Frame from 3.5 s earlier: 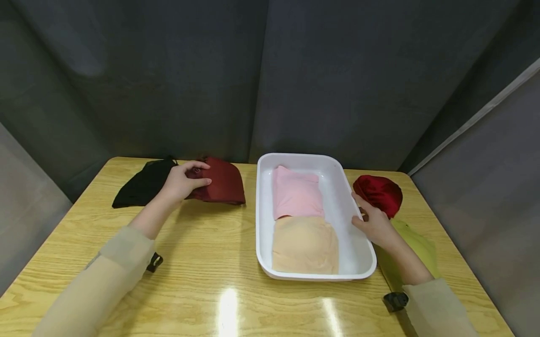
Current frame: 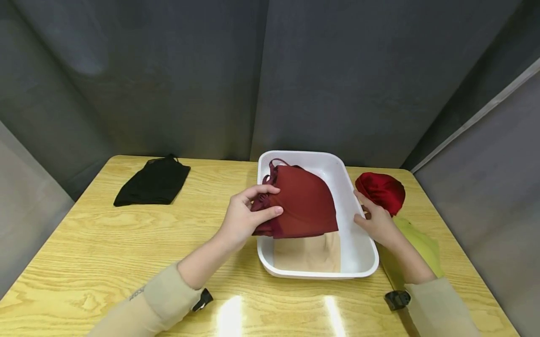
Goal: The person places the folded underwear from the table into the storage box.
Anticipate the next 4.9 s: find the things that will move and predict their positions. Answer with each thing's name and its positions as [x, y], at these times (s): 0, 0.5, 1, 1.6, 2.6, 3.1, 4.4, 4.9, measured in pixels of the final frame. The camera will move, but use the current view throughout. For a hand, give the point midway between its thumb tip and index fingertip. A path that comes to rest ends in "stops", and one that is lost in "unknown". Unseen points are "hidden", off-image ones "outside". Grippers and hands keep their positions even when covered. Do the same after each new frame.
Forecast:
folded burgundy bra: [298, 203] [311, 221] [314, 237] [314, 241] stops
left hand: [288, 199] [305, 215] [314, 227] [310, 233] [300, 238] [298, 230] [280, 208] [261, 192]

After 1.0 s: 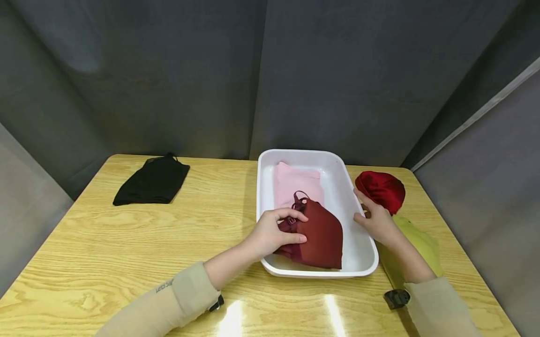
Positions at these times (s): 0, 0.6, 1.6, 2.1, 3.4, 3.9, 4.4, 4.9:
left hand: [314, 227] [310, 232] [300, 237] [298, 229] [280, 208] [261, 191] [230, 172] [201, 162]

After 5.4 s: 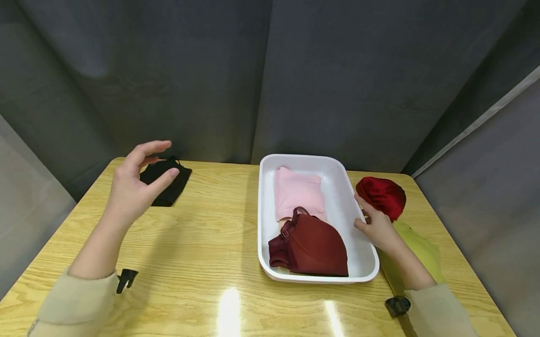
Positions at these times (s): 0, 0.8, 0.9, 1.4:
left hand: [184, 160] [168, 159] [166, 159] [163, 160]

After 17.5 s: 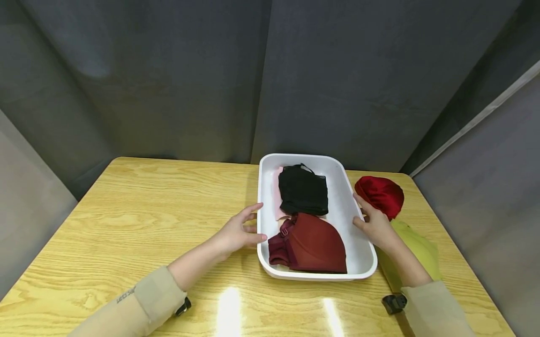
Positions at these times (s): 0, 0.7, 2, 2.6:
right hand: [360, 204] [360, 204] [382, 210] [401, 219]

